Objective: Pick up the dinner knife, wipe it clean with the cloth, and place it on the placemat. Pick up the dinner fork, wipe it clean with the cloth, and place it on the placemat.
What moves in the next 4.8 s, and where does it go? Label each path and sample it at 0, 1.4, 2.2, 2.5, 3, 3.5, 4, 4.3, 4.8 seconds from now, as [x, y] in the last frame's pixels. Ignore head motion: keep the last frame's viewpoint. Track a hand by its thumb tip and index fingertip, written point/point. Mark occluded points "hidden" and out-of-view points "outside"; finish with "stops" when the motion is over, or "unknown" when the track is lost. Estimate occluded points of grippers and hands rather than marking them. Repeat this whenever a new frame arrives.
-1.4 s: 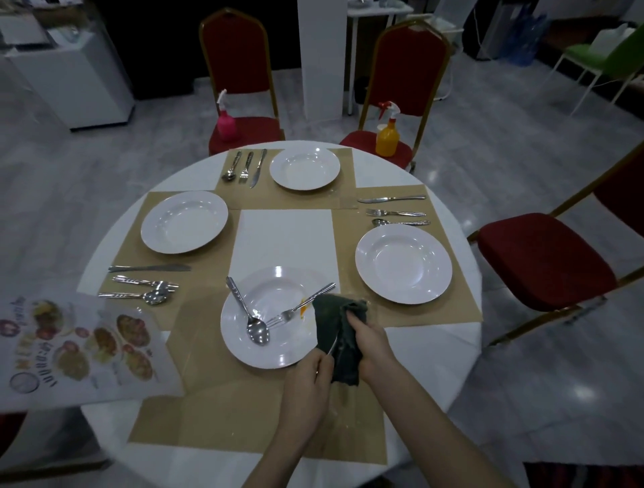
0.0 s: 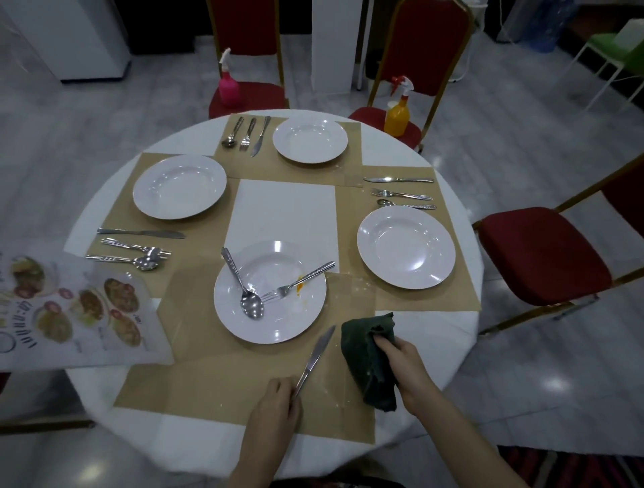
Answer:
dark green cloth: [368, 358] [327, 323] [339, 327] [316, 322] [354, 315] [354, 324] [385, 310] [339, 337] [344, 323]
silver dinner fork: [300, 281] [300, 281] [295, 246] [278, 261] [348, 300] [348, 342] [352, 347] [337, 320] [344, 350]
left hand: [295, 397]/[290, 400] [236, 275]/[249, 270] [289, 253]/[287, 257] [290, 266]/[291, 268] [310, 320]/[319, 328] [333, 361]/[337, 379] [333, 371]/[333, 392] [325, 345]/[327, 362] [340, 356]/[340, 379]
right hand: [375, 334]/[367, 337] [334, 301]/[327, 302] [346, 306]/[337, 306] [325, 294]/[315, 300] [355, 293]/[351, 295] [358, 298]/[355, 306] [387, 290]/[388, 298] [350, 307]/[335, 315] [352, 299]/[346, 310]

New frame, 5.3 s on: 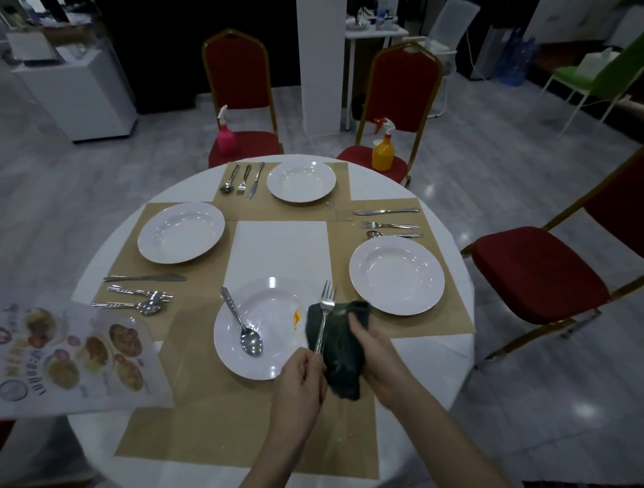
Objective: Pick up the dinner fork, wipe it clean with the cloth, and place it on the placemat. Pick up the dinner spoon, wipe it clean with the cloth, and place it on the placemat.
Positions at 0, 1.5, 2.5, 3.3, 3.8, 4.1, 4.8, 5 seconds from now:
dark green cloth: [339, 344] [330, 344] [329, 380] [402, 397] [351, 365] [304, 341] [310, 336] [319, 338]
silver dinner fork: [322, 327] [331, 315] [306, 331] [336, 408] [332, 420] stops
left hand: [316, 352]/[320, 375] [307, 353]/[306, 375] [312, 324]/[319, 337] [337, 401]/[337, 405] [287, 351]/[286, 361] [233, 327]/[243, 313] [220, 327]/[229, 324] [228, 317]/[232, 318]
right hand: [346, 315]/[338, 317] [327, 323]/[323, 322] [318, 357]/[313, 353] [407, 375]/[400, 370] [352, 345]/[347, 337] [303, 324]/[301, 318] [311, 320]/[305, 316] [320, 319]/[315, 317]

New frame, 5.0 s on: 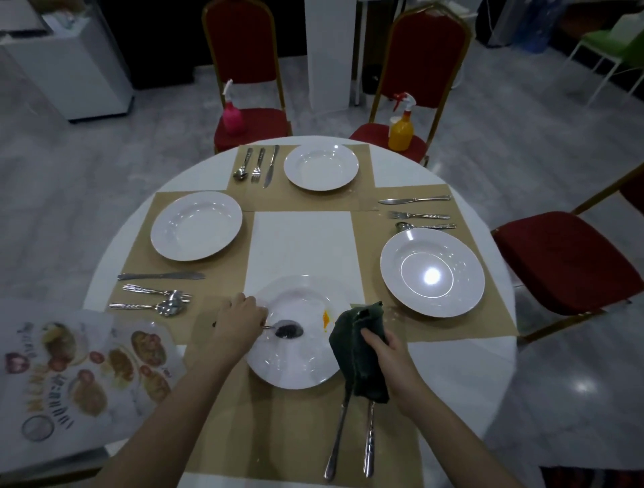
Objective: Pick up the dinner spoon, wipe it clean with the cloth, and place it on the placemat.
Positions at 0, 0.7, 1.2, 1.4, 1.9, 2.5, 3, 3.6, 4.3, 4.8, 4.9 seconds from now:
dark green cloth: [359, 349] [378, 373] [364, 362] [375, 357] [372, 352] [384, 369] [384, 369] [354, 358] [377, 376] [391, 379] [397, 376]
silver dinner spoon: [264, 327] [381, 366] [368, 362] [372, 381] [370, 376] [354, 359] hidden hidden [372, 393] [385, 399] [386, 395]
left hand: [256, 322]/[260, 322] [370, 387]/[375, 401] [359, 378]/[365, 398] [366, 394]/[373, 410] [365, 384]/[370, 407] [346, 372]/[365, 385] [378, 399]/[381, 421] [351, 378]/[356, 399] [362, 388]/[369, 414] [383, 393]/[395, 415] [381, 404]/[387, 425]
right hand: [361, 328]/[353, 325] [368, 358]/[366, 355] [355, 349]/[360, 342] [367, 336]/[373, 329] [364, 332]/[368, 328] [383, 340]/[380, 340] [381, 343]/[379, 353] [358, 338]/[353, 347] [373, 356]/[373, 353] [389, 360]/[380, 366] [400, 352]/[392, 360]

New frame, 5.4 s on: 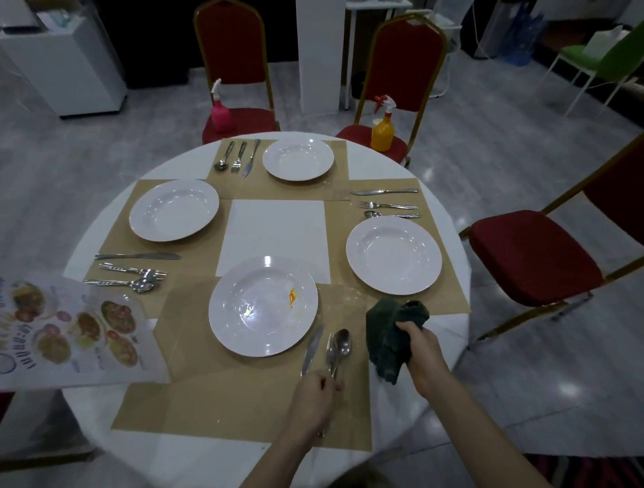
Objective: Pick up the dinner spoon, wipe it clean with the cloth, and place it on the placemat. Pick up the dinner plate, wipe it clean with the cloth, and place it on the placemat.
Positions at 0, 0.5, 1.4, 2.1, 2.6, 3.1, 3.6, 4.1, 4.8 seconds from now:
dark green cloth: [392, 336] [379, 336] [301, 287] [280, 337] [259, 325] [272, 301] [277, 330] [294, 277] [263, 345]
silver dinner spoon: [336, 366] [345, 372] [315, 354] stops
white dinner plate: [264, 306] [264, 306] [260, 301] [257, 305] [256, 308] [259, 302] [258, 304] [254, 303] [244, 307]
left hand: [331, 379]/[342, 392] [344, 374]/[340, 392] [214, 312]/[216, 323] [207, 311]/[217, 313] [211, 320]/[217, 328] [220, 330]/[226, 330] [214, 322]/[222, 328] [210, 324]/[217, 324] [196, 317]/[202, 322]
right hand: [397, 324]/[393, 323] [382, 325]/[378, 321] [304, 297]/[296, 287] [282, 375]/[273, 352] [267, 351]/[247, 324] [278, 325]/[267, 296] [292, 351]/[271, 340] [299, 276]/[286, 272] [266, 347]/[259, 345]

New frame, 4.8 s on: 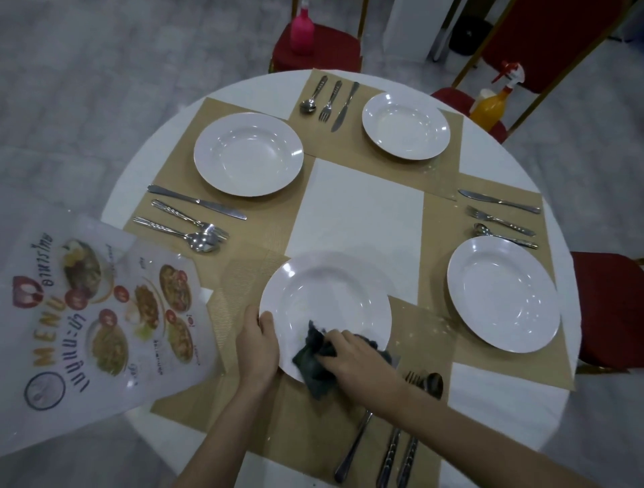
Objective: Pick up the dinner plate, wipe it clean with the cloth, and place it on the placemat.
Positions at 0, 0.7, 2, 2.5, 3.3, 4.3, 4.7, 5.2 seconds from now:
dark green cloth: [330, 360] [336, 291] [369, 304] [325, 353] [334, 351] [352, 338] [328, 343] [305, 339]
white dinner plate: [325, 318] [329, 321] [322, 320] [312, 322] [317, 330] [325, 327] [325, 319] [329, 326]
left hand: [265, 311]/[270, 319] [272, 334]/[278, 338] [265, 329]/[271, 341] [251, 306]/[252, 315] [262, 312]/[250, 307] [268, 313]/[252, 308] [272, 317]/[259, 317] [275, 320]/[268, 327]
right hand: [334, 365]/[325, 359] [353, 299]/[343, 291] [386, 310]/[380, 306] [336, 368]/[333, 357] [355, 354]/[349, 347] [373, 349]/[364, 337] [337, 345]/[331, 338] [307, 332]/[304, 337]

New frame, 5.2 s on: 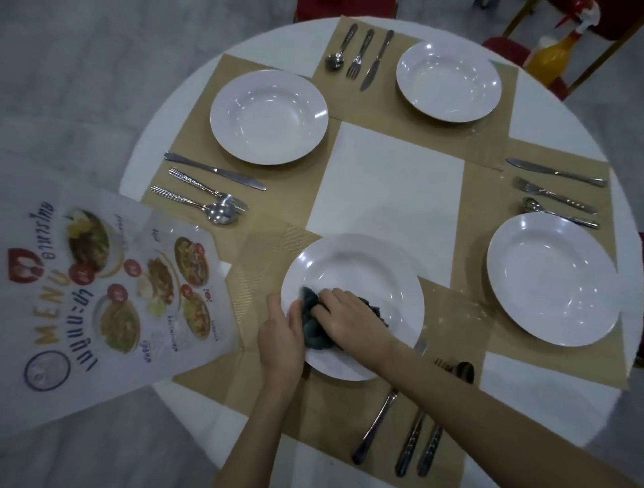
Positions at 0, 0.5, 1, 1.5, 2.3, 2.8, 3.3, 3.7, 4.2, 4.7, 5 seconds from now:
dark green cloth: [326, 319] [349, 266] [374, 327] [390, 260] [388, 270] [348, 344] [379, 273] [369, 324] [332, 276] [363, 300] [305, 310]
white dinner plate: [352, 307] [357, 300] [357, 294] [356, 294] [354, 298] [344, 301] [340, 293] [338, 295] [344, 307] stops
left hand: [294, 299]/[288, 305] [302, 309]/[301, 310] [305, 310]/[304, 311] [308, 316]/[308, 321] [304, 315]/[301, 310] [285, 301]/[277, 298] [287, 303]/[280, 290] [281, 299]/[281, 300] [289, 308]/[283, 300] [286, 308]/[285, 309] [285, 314]/[283, 317]
right hand: [328, 312]/[325, 317] [365, 269]/[361, 261] [391, 342]/[382, 335] [407, 279]/[404, 263] [406, 287]/[403, 275] [360, 365]/[354, 347] [394, 277]/[388, 278] [387, 338]/[378, 334] [344, 282]/[340, 280] [382, 316]/[376, 303] [307, 330]/[304, 319]

